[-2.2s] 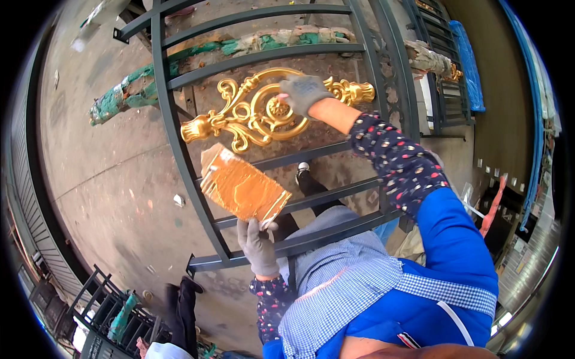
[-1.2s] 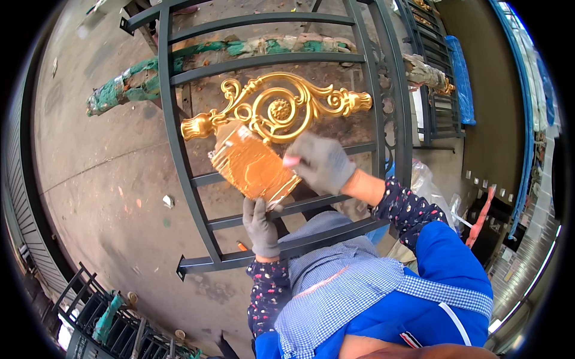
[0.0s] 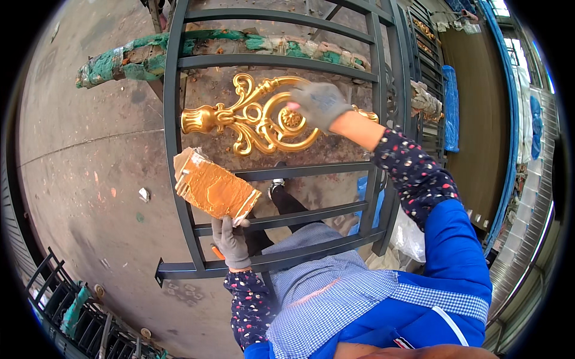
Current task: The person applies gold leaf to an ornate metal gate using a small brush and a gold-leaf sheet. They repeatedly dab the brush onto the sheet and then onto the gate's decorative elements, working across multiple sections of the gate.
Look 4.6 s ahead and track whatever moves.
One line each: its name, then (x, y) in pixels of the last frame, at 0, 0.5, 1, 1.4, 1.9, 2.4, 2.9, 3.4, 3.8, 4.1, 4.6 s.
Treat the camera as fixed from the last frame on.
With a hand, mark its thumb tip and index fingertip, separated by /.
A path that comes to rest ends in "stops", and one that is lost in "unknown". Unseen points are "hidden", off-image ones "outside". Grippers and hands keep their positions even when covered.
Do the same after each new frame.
small pink sponge applicator: (294, 105) (259, 101) (244, 81) (265, 91) (269, 112) (267, 129) (262, 109) (245, 148) (244, 147) (260, 152) (239, 141)
right hand: (295, 105)/(296, 100) (266, 101)/(263, 99) (249, 85)/(245, 82) (267, 94)/(267, 89) (267, 110)/(271, 107) (268, 131)/(269, 126) (260, 110)/(265, 106) (250, 150)/(252, 148) (251, 146)/(252, 144) (260, 157)/(266, 151) (243, 145)/(245, 137)

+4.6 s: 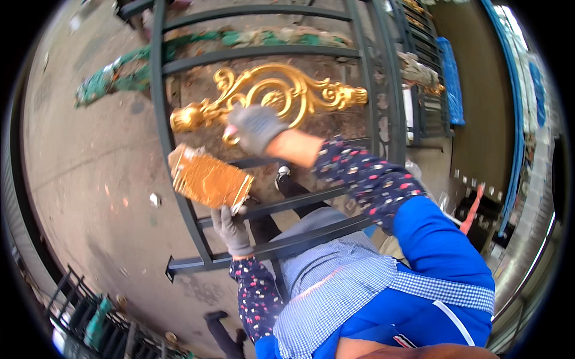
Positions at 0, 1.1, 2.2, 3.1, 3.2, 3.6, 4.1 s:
gold-coated cardboard sheet: (210, 179) (202, 184) (199, 185) (199, 187) (200, 187) stops
small pink sponge applicator: (231, 131) (318, 90) (326, 72) (299, 85) (297, 81) (295, 91) (298, 97)
left hand: (224, 208)/(221, 196) (216, 210)/(213, 200) stops
right hand: (235, 134)/(236, 126) (319, 89)/(322, 86) (325, 73)/(328, 70) (298, 86)/(300, 81) (295, 80)/(298, 75) (292, 90)/(298, 86) (295, 94)/(301, 91)

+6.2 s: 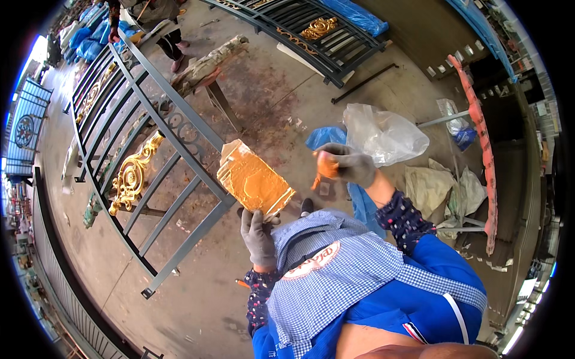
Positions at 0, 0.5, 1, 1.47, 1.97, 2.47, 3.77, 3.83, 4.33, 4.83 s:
gold-coated cardboard sheet: (253, 180) (244, 155) (229, 131) (213, 120) (196, 134) (206, 195) (255, 193) (254, 194) (253, 199) (248, 202)
small pink sponge applicator: (326, 164) (310, 141) (268, 108) (215, 88) (203, 112) (182, 128) (205, 160) (205, 163) (209, 166) (205, 162)
left hand: (255, 210)/(259, 204) (250, 186)/(254, 183) (240, 152)/(243, 149) (235, 127)/(234, 125) (219, 133)/(215, 133) (226, 184)/(226, 185) (266, 174)/(266, 174) (265, 175)/(265, 175) (266, 182)/(265, 183) (263, 189)/(263, 187)
right hand: (321, 157)/(313, 156) (307, 136)/(305, 136) (268, 110)/(258, 102) (221, 91)/(207, 87) (209, 113)/(201, 112) (188, 128)/(179, 127) (204, 157)/(199, 157) (208, 164)/(202, 162) (211, 167)/(206, 164) (205, 163)/(202, 158)

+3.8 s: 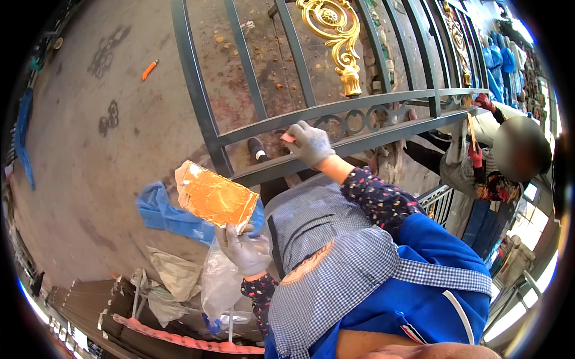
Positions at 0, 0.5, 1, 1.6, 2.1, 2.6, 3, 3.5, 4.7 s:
gold-coated cardboard sheet: (216, 197) (212, 190) (210, 183) (210, 179) (219, 176) (221, 185) (221, 188) (221, 187) (253, 153)
small pink sponge applicator: (288, 137) (282, 139) (291, 136) (298, 136) (304, 136) (294, 143) (296, 140) (292, 120) (283, 171)
left hand: (229, 226)/(231, 219) (222, 220)/(223, 213) (216, 214)/(219, 209) (213, 212)/(217, 206) (225, 213)/(227, 206) (233, 217)/(235, 211) (234, 218)/(235, 209) (234, 220)/(238, 213) (260, 194)/(262, 181)
right hand: (286, 141)/(292, 134) (280, 141)/(287, 137) (289, 136)/(298, 135) (295, 135)/(304, 135) (305, 140)/(306, 133) (302, 145)/(295, 143) (302, 141)/(297, 139) (292, 122)/(294, 117) (283, 177)/(287, 167)

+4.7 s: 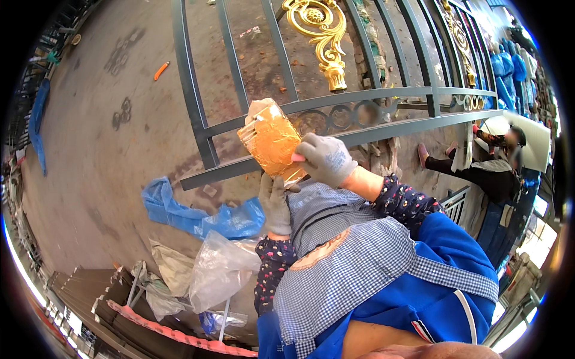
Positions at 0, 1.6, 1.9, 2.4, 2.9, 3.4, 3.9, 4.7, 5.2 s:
gold-coated cardboard sheet: (272, 142) (268, 147) (270, 148) (273, 146) (271, 146) (267, 145) (259, 153) (254, 161) (256, 161)
small pink sponge applicator: (298, 156) (338, 139) (350, 134) (339, 137) (348, 136) (341, 144) (330, 126) (329, 119) (326, 119)
left hand: (278, 175)/(279, 166) (265, 180)/(265, 171) (265, 180)/(265, 172) (269, 176)/(267, 172) (265, 177)/(265, 171) (265, 178)/(266, 172) (270, 183)/(269, 178) stops
right hand: (299, 161)/(302, 153) (337, 144)/(343, 138) (347, 138)/(354, 136) (337, 140)/(342, 139) (347, 137)/(353, 138) (344, 147)/(343, 139) (337, 127)/(333, 126) (333, 117)/(325, 118) (339, 115)/(334, 117)

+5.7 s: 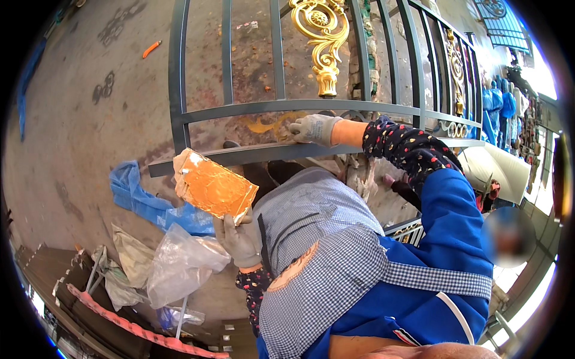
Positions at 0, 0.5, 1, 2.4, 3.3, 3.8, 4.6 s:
gold-coated cardboard sheet: (215, 186) (214, 186) (215, 179) (224, 171) (230, 173) stops
small pink sponge applicator: (296, 137) (302, 138) (308, 138) (335, 130) (324, 143) (327, 144) (332, 145)
right hand: (309, 139)/(302, 141) (315, 131)/(310, 130) (316, 138)/(313, 134) (330, 133)/(337, 132) (327, 147)/(328, 142) (333, 154)/(330, 151) (340, 146)/(337, 142)

